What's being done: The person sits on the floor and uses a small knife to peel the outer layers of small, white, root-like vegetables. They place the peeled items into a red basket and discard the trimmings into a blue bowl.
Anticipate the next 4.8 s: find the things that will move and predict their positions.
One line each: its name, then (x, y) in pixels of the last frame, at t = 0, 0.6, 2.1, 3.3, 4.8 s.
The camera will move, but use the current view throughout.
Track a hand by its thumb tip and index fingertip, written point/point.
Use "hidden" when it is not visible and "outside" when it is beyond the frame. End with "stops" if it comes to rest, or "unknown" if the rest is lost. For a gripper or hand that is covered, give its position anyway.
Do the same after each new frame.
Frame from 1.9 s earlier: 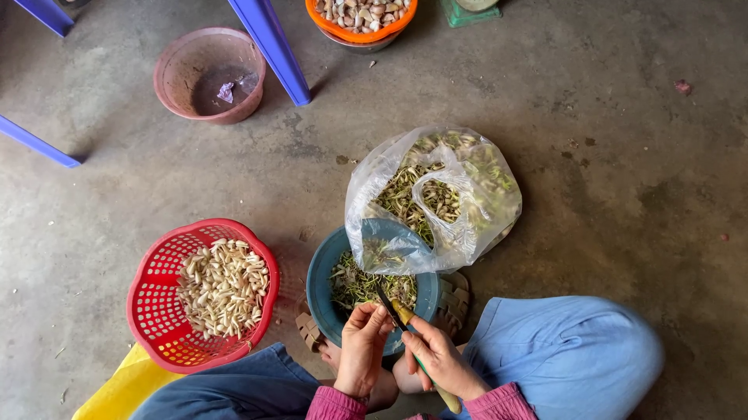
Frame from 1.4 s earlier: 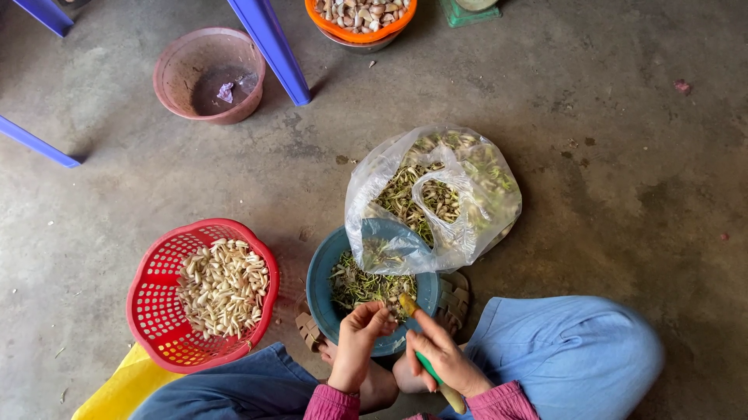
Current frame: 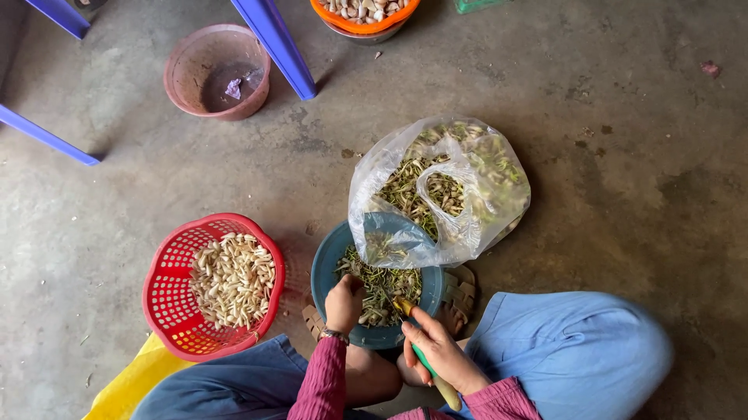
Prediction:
left hand: (360, 291)/(358, 286) (382, 324)/(382, 316) (383, 324)/(379, 316) (301, 300)/(307, 287) (369, 317)/(370, 306)
right hand: (408, 327)/(407, 305) (404, 336)/(389, 313) (408, 338)/(396, 304) (407, 328)/(408, 299) (414, 329)/(402, 305)

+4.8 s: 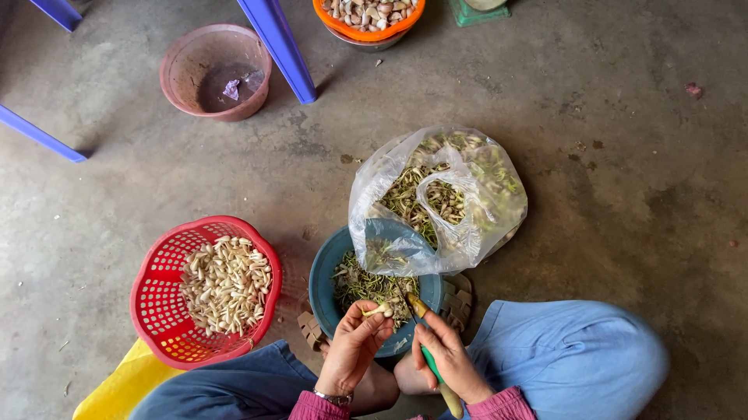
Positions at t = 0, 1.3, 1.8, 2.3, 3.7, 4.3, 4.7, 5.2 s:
small white bulb with stem: (382, 310) (386, 310) (382, 324) (390, 318) (398, 312) (402, 312) (391, 310) (381, 325)
left hand: (375, 317)/(376, 307) (386, 320)/(386, 314) (373, 308)/(377, 308) (380, 313)/(383, 314) (388, 316)/(389, 318) (394, 322)/(395, 322) (387, 316)/(385, 316) (386, 334)/(386, 327)
right hand: (420, 330)/(408, 307) (419, 330)/(402, 302) (412, 338)/(399, 308) (416, 337)/(399, 307) (422, 330)/(400, 314) (422, 331)/(405, 311) (412, 338)/(395, 314) (404, 341)/(390, 319)

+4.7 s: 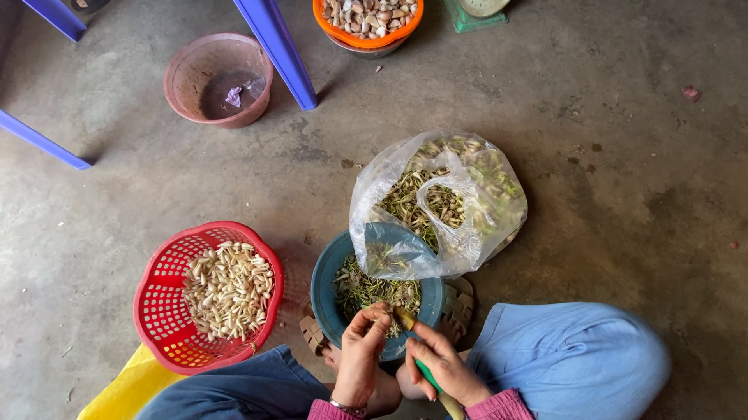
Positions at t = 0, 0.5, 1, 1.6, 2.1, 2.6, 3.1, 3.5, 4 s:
small white bulb with stem: (389, 313) (379, 328) hidden hidden hidden hidden hidden hidden hidden
left hand: (385, 319)/(383, 318) (385, 337)/(384, 330) (246, 335)/(206, 323) (364, 318)/(373, 303) (369, 326)/(377, 310) (344, 300)/(340, 271) (361, 318)/(369, 296) (382, 333)/(382, 321) (384, 332)/(385, 318)

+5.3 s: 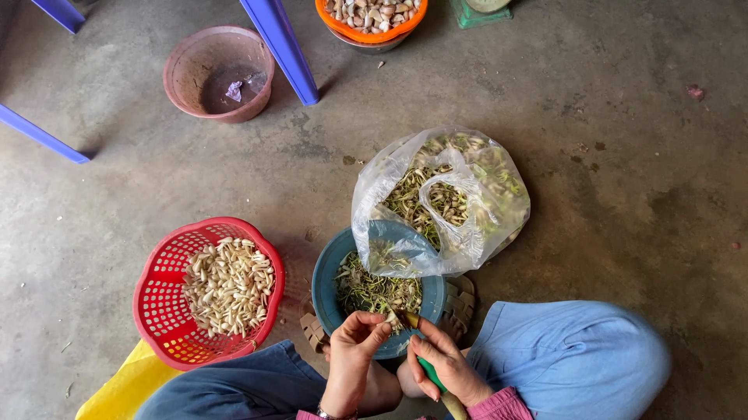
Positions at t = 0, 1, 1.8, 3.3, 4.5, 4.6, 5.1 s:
small white bulb with stem: hidden hidden hidden hidden (373, 308) (379, 315) (386, 319)
left hand: (387, 330)/(384, 323) (376, 322)/(382, 315) (381, 325)/(379, 320) (330, 275)/(327, 279) (368, 315)/(368, 301) (373, 324)/(374, 311) (380, 327)/(380, 316)
right hand: (415, 338)/(396, 317) (412, 345)/(401, 306) (402, 352)/(396, 315) (415, 339)/(408, 308) (402, 342)/(385, 312) (404, 339)/(386, 312) (412, 335)/(390, 316)

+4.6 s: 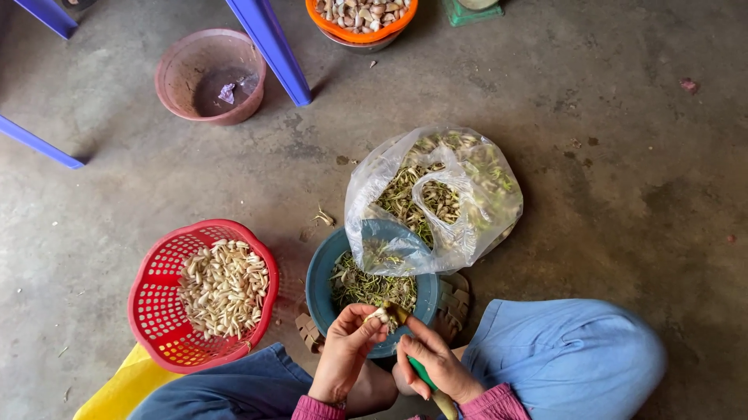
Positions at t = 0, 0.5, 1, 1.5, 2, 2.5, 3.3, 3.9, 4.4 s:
small knife with green handle: (415, 364) (420, 362) (416, 364) (427, 356) (424, 360) (423, 365) (424, 363) (413, 356) (410, 356)
left hand: (374, 323)/(375, 310) (380, 327)/(381, 315) (373, 317)/(378, 309) (361, 315)/(362, 310) (380, 324)/(386, 311) (376, 319)/(375, 319) (385, 326)/(384, 323) (383, 324)/(382, 317) (288, 329)/(294, 317)
right hand: (405, 338)/(386, 312) (413, 335)/(391, 315) (411, 343)/(394, 314) (421, 332)/(399, 312) (418, 336)/(406, 302) (416, 340)/(395, 315) (417, 338)/(396, 321) (407, 342)/(396, 313) (404, 338)/(402, 311)

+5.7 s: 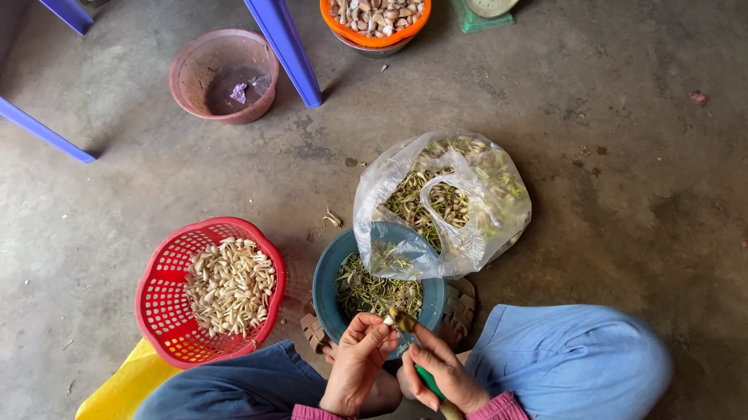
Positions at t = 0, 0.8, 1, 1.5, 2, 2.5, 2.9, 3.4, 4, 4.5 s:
small knife with green handle: (421, 370) (425, 368) (426, 364) (418, 360) (411, 351) (418, 323) (427, 341) (423, 369) (425, 371) (423, 365)
white bulb cluster with roots and stems: (332, 218) (332, 218) (332, 218) (332, 218) (332, 218) (342, 222) (351, 226) (384, 323) (388, 324) (393, 325)
left hand: (381, 328)/(380, 322) (386, 332)/(385, 327) (388, 334)/(385, 328) (381, 327)/(380, 318) (369, 348)/(366, 341) (338, 220)/(335, 220) (349, 241)/(350, 236) (373, 334)/(378, 326) (375, 334)/(380, 326) (383, 337)/(388, 330)
right hand: (414, 345)/(394, 315) (417, 342)/(397, 322) (418, 337)/(400, 316) (411, 342)/(399, 315) (406, 341)/(401, 326) (424, 338)/(432, 321) (423, 324)/(407, 301) (417, 343)/(393, 314) (416, 345)/(393, 316) (414, 339)/(397, 320)

